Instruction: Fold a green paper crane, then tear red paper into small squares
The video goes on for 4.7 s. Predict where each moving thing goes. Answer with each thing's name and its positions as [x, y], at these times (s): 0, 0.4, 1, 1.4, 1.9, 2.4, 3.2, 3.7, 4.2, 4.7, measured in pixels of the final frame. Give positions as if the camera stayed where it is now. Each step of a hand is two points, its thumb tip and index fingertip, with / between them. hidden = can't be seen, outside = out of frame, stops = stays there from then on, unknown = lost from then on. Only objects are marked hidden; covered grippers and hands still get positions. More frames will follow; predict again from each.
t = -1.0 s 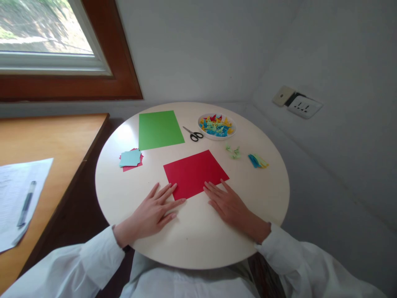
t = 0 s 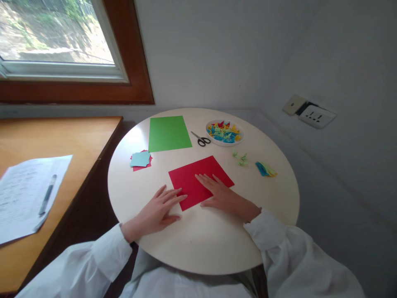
large red paper sheet: [200, 180] [199, 185] [202, 182] [203, 181] [217, 164] [214, 173] [204, 178] [204, 179] [207, 177] [209, 175]
left hand: [178, 217]/[187, 197] [180, 222]/[187, 194] [173, 200]/[192, 192] [186, 193]/[195, 191] [191, 165]/[191, 150] [198, 169]/[199, 175] [185, 160]/[190, 164] [178, 158]/[189, 160] [188, 165]/[190, 158] [200, 162]/[210, 160]
right hand: [201, 204]/[195, 177] [201, 204]/[195, 183] [203, 201]/[198, 179] [206, 199]/[199, 183] [236, 165]/[228, 164] [236, 168]/[229, 163] [227, 174]/[221, 165] [226, 174]/[222, 164] [227, 172]/[221, 164] [215, 173]/[201, 160]

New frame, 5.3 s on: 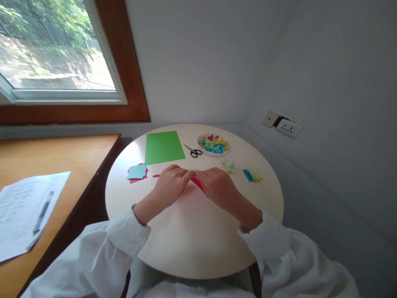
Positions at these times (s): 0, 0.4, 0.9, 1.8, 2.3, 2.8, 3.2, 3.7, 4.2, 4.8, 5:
large red paper sheet: [195, 180] [192, 178] [183, 177] [193, 185] [196, 179] [209, 174] [221, 168] [202, 167] [191, 177] [180, 198] [180, 204]
left hand: [185, 176]/[189, 182] [182, 178]/[184, 185] [171, 174]/[174, 179] [183, 175]/[190, 179] [182, 175]/[186, 181] [177, 174]/[180, 179] [171, 173]/[174, 178] [174, 161]/[191, 174] [177, 167]/[183, 164] [186, 177]/[186, 182] [187, 184]/[184, 194]
right hand: [199, 177]/[195, 179] [200, 178]/[198, 182] [226, 172]/[222, 174] [207, 172]/[202, 172] [210, 159]/[206, 162] [230, 144]/[227, 146] [251, 138]/[249, 141] [220, 172]/[211, 168] [192, 214]/[183, 214] [200, 179]/[192, 166] [199, 175]/[191, 171]

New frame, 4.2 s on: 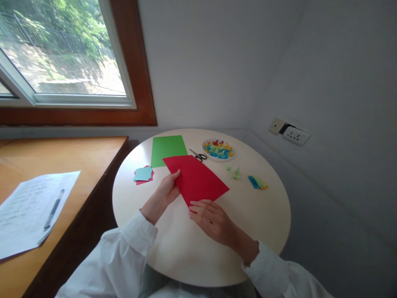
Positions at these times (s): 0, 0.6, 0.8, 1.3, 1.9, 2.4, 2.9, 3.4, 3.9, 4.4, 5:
large red paper sheet: [196, 180] [185, 201] [185, 207] [184, 212] [196, 200] [207, 193] [209, 192] [206, 193] [193, 197] [195, 197] [198, 196]
left hand: [183, 170]/[188, 168] [191, 181]/[191, 186] [192, 188]/[189, 198] [191, 186]/[196, 190] [182, 189]/[184, 194] [170, 188]/[170, 195] [166, 177]/[170, 174] [187, 184]/[190, 186] [191, 188]/[190, 194] [188, 189]/[189, 195] [180, 189]/[186, 193]
right hand: [196, 217]/[187, 217] [205, 183]/[198, 170] [204, 179]/[197, 175] [205, 184]/[200, 189] [217, 179]/[215, 184] [234, 176]/[232, 180] [237, 179]/[234, 182] [233, 183]/[227, 183] [201, 189]/[197, 189] [206, 189]/[203, 190] [222, 184]/[219, 187]

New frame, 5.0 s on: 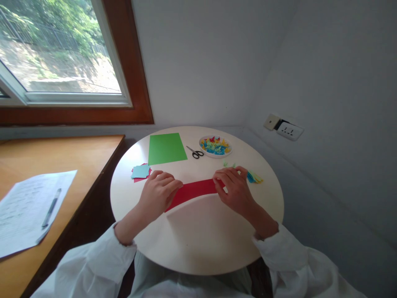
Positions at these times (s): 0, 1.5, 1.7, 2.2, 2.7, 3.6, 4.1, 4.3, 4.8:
large red paper sheet: [194, 190] [194, 187] [192, 190] [192, 196] [190, 199] [196, 197] [209, 187] [214, 185] [225, 178]
left hand: [176, 184]/[182, 188] [172, 181]/[176, 181] [178, 178]/[183, 175] [191, 178]/[196, 182] [189, 181]/[193, 183] [183, 181]/[186, 183] [177, 180]/[180, 183] [176, 179]/[177, 182] [170, 176]/[169, 179]
right hand: [217, 179]/[214, 181] [220, 175]/[216, 175] [215, 178]/[210, 178] [205, 182]/[198, 181] [203, 180]/[199, 181] [218, 171]/[215, 171] [237, 162]/[235, 163] [245, 161]/[243, 161] [259, 158]/[258, 158]

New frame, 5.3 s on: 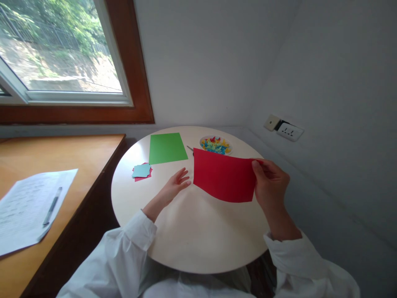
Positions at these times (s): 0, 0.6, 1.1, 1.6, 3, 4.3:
large red paper sheet: [224, 176] [205, 185] [198, 189] [194, 197] [194, 195] [189, 206]
left hand: [192, 181]/[189, 167] [183, 184]/[182, 188] [177, 185]/[174, 191] [178, 182]/[172, 191] unknown
right hand: [252, 161]/[250, 162] [236, 174]/[238, 173] [230, 180]/[231, 183] [208, 194]/[209, 183] [217, 178]/[215, 180] [216, 180]/[214, 176]

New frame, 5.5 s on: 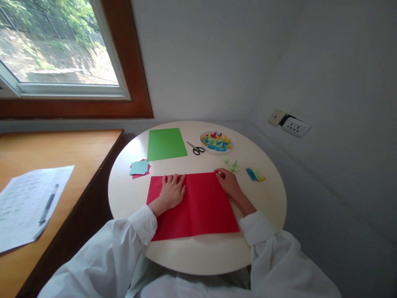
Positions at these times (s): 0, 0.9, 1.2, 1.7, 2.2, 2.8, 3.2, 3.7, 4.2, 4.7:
right hand: [217, 174]/[213, 172] [218, 178]/[212, 177] [219, 179]/[212, 177] [219, 178]/[214, 178] [218, 175]/[217, 172] [219, 182]/[217, 176] [220, 183]/[216, 178] [221, 185]/[217, 180] [222, 185]/[220, 179] [222, 187]/[220, 181]

